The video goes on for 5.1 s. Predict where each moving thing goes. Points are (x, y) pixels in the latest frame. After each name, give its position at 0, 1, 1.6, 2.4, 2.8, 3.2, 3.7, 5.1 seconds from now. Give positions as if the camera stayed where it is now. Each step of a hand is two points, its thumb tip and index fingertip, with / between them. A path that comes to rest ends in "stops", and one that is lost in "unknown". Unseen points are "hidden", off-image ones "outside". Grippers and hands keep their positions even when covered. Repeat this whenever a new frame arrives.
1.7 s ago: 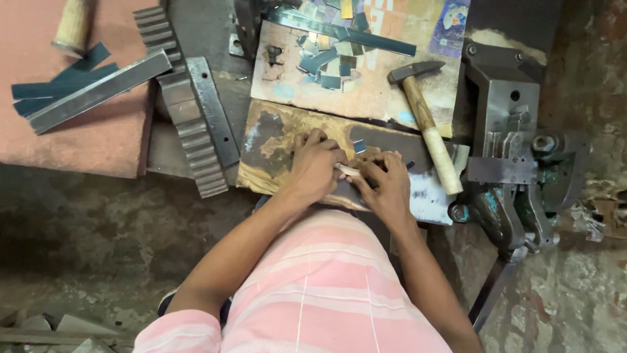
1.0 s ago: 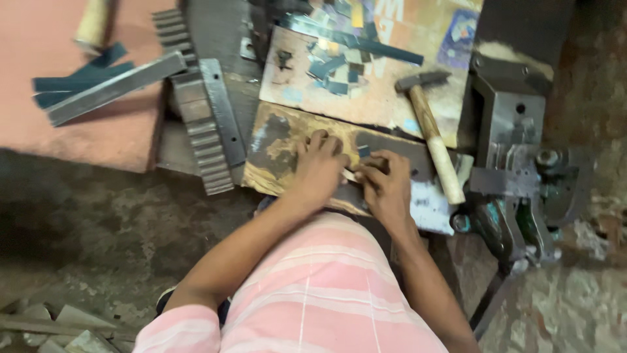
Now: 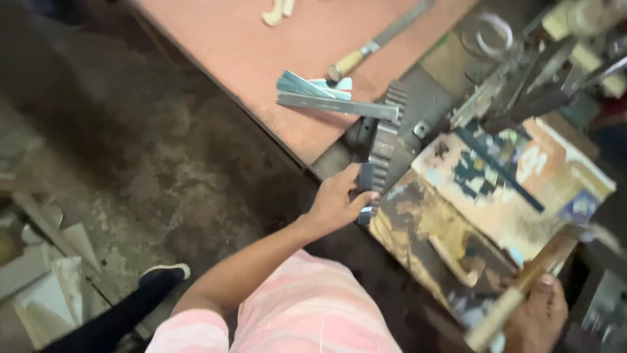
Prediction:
wooden-handled hammer: (519, 286) (350, 272) (358, 268) (342, 264) (345, 282) (452, 278) (482, 257) (482, 257)
bent blue steel strip: (365, 192) (352, 173) (351, 171) (352, 173) (343, 184) (338, 206) (415, 221) (425, 236)
curved pale wooden template: (451, 263) (451, 263) (451, 263) (451, 263) (451, 263) (451, 263) (418, 233) (419, 238)
left hand: (376, 190)/(371, 167) (361, 177)/(368, 139) (361, 175)/(370, 138) (358, 181)/(370, 144) (354, 185)/(366, 149) (347, 204)/(349, 195) (409, 224)/(407, 207) (409, 229)/(416, 228)
right hand: (544, 280)/(523, 271) (340, 278)/(338, 275) (345, 272)/(337, 278) (335, 272)/(323, 284) (336, 274)/(326, 283) (441, 271)/(454, 279) (424, 248)/(428, 241) (416, 243)/(430, 236)

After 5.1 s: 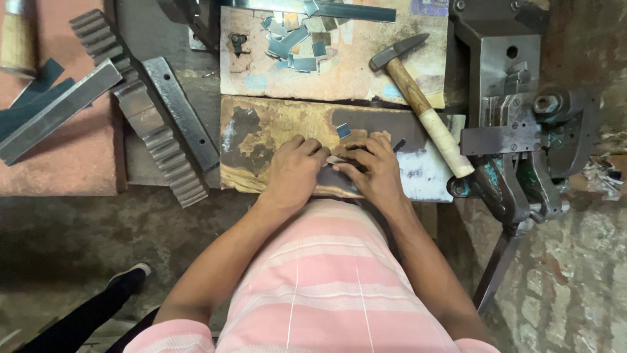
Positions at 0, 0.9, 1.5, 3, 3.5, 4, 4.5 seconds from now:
bent blue steel strip: (338, 155) (497, 101) (499, 106) hidden (327, 155) hidden hidden
curved pale wooden template: (336, 161) (341, 177) (341, 177) hidden (330, 162) stops
steel bending machine lever: (498, 270) (446, 290) (442, 295) (487, 273) stops
left hand: (318, 163)/(325, 155) (485, 105)/(501, 94) (484, 107)/(500, 105) (371, 149)/(393, 139) (319, 169)/(319, 141) (323, 161)/(323, 153) (322, 159)/(325, 151)
right hand: (337, 167)/(342, 151) (437, 325)/(446, 334) (444, 344)/(451, 348) (464, 247)/(481, 245) (338, 176)/(344, 143) (335, 168)/(337, 150) (335, 167)/(338, 150)

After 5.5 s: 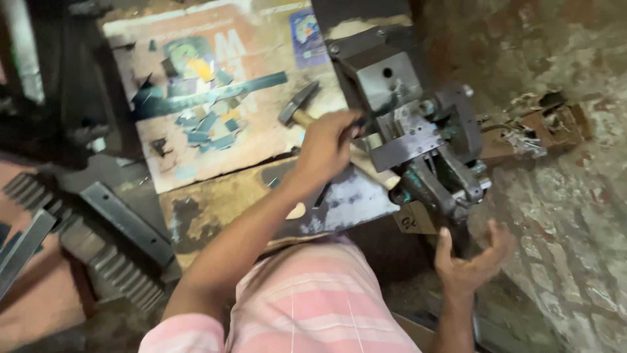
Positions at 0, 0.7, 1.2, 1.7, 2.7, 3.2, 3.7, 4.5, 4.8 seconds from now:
bent blue steel strip: (361, 124) (408, 89) (414, 87) hidden hidden hidden (318, 159) (421, 89) (419, 84)
curved pale wooden template: (296, 212) (296, 212) (296, 212) (296, 212) (283, 200) (282, 203) (288, 207) (297, 214) (297, 214)
steel bending machine lever: (468, 265) (462, 274) (467, 269) (467, 260) (467, 260) (467, 260) (467, 260) (478, 302) (466, 287)
left hand: (352, 132)/(359, 118) (396, 100)/(404, 94) (400, 96)/(409, 92) (284, 188)/(298, 169) (276, 206)/(274, 199) (276, 207)/(275, 198) (305, 180)/(306, 154) (400, 106)/(408, 95) (398, 103)/(408, 92)
right hand: (447, 234)/(486, 229) (477, 314)/(492, 325) (470, 309)/(486, 317) (409, 213)/(419, 201) (290, 208)/(287, 195) (286, 205)/(283, 197) (350, 204)/(364, 197) (497, 348)/(513, 350) (475, 313)/(492, 325)

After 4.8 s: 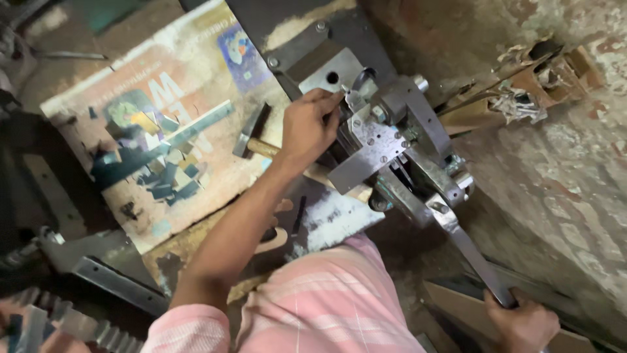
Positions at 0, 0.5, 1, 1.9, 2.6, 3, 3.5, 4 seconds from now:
bent blue steel strip: (353, 84) (339, 97) (240, 215) (249, 238) (253, 239) (242, 242) (231, 227) (323, 102)
curved pale wooden template: (271, 242) (271, 242) (271, 242) (269, 231) (276, 227) (274, 223) (271, 233) (269, 242)
steel bending machine lever: (477, 260) (470, 253) (427, 275) (427, 275) (427, 275) (427, 275) (427, 275) (458, 248)
left hand: (336, 110)/(343, 95) (327, 112)/(335, 96) (236, 235)/(228, 213) (244, 250)/(245, 240) (249, 251)/(243, 241) (240, 249)/(233, 247) (250, 250)/(251, 230) (314, 135)/(311, 121)
right hand: (489, 288)/(509, 296) (482, 283)/(499, 289) (383, 323)/(386, 319) (257, 250)/(252, 239) (262, 249)/(252, 237) (258, 251)/(251, 237) (259, 255)/(257, 246) (458, 271)/(476, 283)

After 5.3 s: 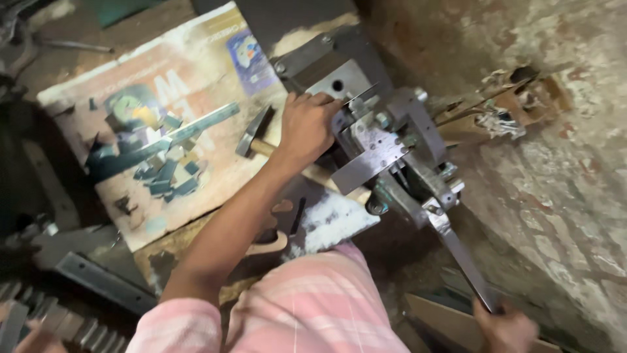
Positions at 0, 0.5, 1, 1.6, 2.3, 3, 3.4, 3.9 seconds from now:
bent blue steel strip: (353, 100) (298, 87) (276, 258) (251, 247) (259, 238) hidden hidden (282, 185)
curved pale wooden template: (266, 246) (266, 246) (266, 246) (279, 226) (283, 223) (283, 230) hidden hidden
steel bending machine lever: (465, 263) (465, 255) (419, 295) (419, 295) (419, 295) (419, 295) (419, 295) hidden
left hand: (324, 129)/(338, 107) (322, 127)/(333, 114) (299, 259)/(295, 252) (251, 258)/(235, 247) (256, 253)/(251, 245) (258, 252)/(253, 239) (240, 291)/(211, 282) (281, 196)/(277, 185)
right hand: (475, 293)/(494, 301) (475, 291)/(489, 296) (318, 269)/(316, 251) (267, 252)/(257, 241) (269, 249)/(265, 235) (271, 247)/(264, 241) (251, 270)/(241, 269) (413, 234)/(441, 215)

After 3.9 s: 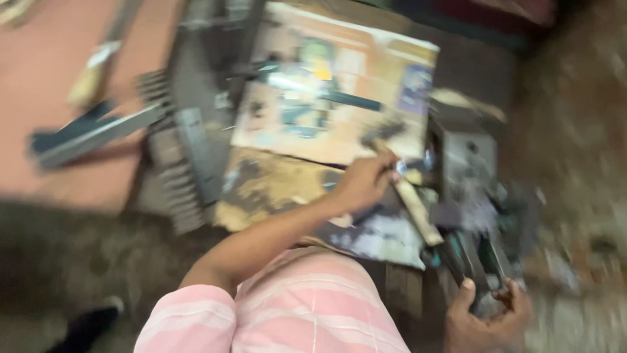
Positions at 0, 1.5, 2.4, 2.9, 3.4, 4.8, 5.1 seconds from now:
bent blue steel strip: (404, 167) (479, 164) (345, 197) (340, 198) (343, 201) (501, 167) (506, 168)
curved pale wooden template: hidden (344, 219) (345, 206) (337, 204) (339, 207) (365, 219) (365, 219)
steel bending machine lever: hidden outside (478, 327) (478, 327) (478, 327) outside outside
left hand: (396, 173)/(398, 164) (462, 164)/(481, 166) (322, 204)/(332, 184) (333, 209)/(334, 196) (332, 210)/(333, 197) (474, 173)/(489, 166) (479, 173)/(493, 166)
right hand: (466, 282)/(501, 285) outside (347, 220)/(360, 184) (343, 212)/(347, 201) (342, 215)/(347, 202) outside outside

